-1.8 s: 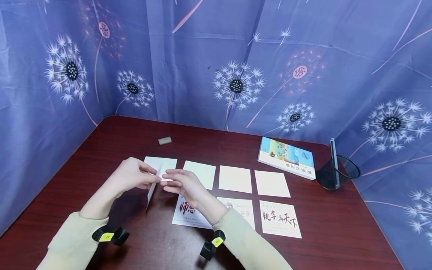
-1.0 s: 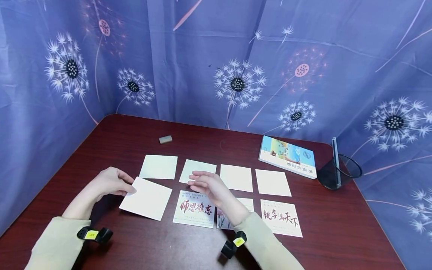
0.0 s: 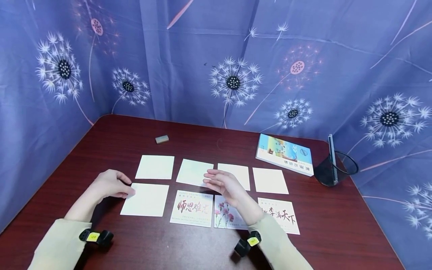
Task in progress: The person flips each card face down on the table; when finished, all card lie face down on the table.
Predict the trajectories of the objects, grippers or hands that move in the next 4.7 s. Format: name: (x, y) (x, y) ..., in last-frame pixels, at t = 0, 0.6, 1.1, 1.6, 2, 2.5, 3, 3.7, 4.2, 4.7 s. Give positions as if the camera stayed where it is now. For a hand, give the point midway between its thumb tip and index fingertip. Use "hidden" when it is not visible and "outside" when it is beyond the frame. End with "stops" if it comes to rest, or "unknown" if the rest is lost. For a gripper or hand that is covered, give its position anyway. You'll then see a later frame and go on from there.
card with red 师恩难忘 calligraphy: (192, 208) (192, 208) (192, 208) (193, 205) (193, 203) (193, 203) (198, 194) (198, 198) (194, 197) (191, 201)
left hand: (136, 189) (174, 185) (177, 185) (178, 184) (177, 185) (181, 182) (202, 183) (205, 182) (189, 187) (184, 190)
right hand: (212, 175) (221, 191) (221, 193) (219, 190) (214, 193) (211, 195) (212, 184) (207, 183) (205, 186) (224, 180)

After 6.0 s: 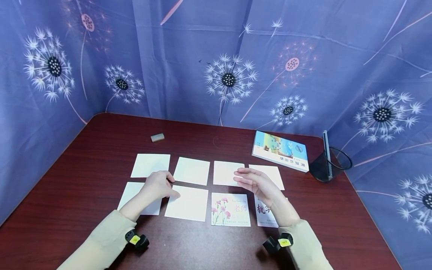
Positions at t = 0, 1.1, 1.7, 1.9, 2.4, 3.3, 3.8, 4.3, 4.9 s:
card with pink flowers: (230, 209) (230, 209) (232, 207) (232, 207) (236, 204) (238, 196) (235, 198) (235, 197) (234, 203)
left hand: (178, 190) (212, 182) (213, 184) (213, 184) (223, 183) (242, 186) (241, 185) (231, 186) (221, 195)
right hand: (242, 173) (257, 194) (251, 196) (248, 198) (250, 192) (247, 178) (244, 179) (243, 181) (251, 179)

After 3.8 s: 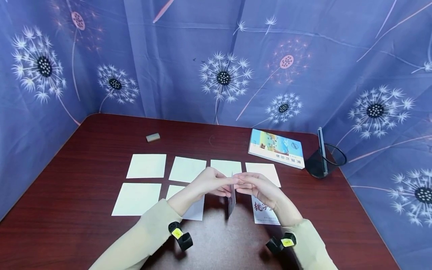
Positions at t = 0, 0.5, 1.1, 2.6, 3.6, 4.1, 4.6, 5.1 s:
left hand: (238, 183) (228, 184) (218, 194) (236, 186) (250, 191) stops
right hand: (240, 178) (239, 179) (248, 177) (272, 180) (293, 191) (292, 192) (291, 192) (288, 194)

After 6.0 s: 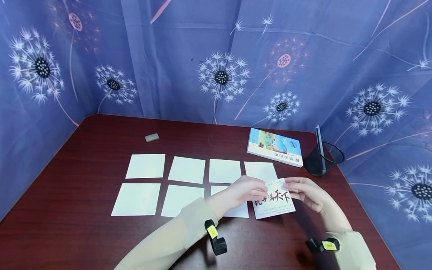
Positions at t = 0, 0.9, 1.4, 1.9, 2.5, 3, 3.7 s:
left hand: (268, 186) (269, 184) (263, 189) (258, 194) (257, 195) stops
right hand: (286, 184) (274, 177) (271, 181) (275, 181) (273, 186) (271, 190) (269, 191)

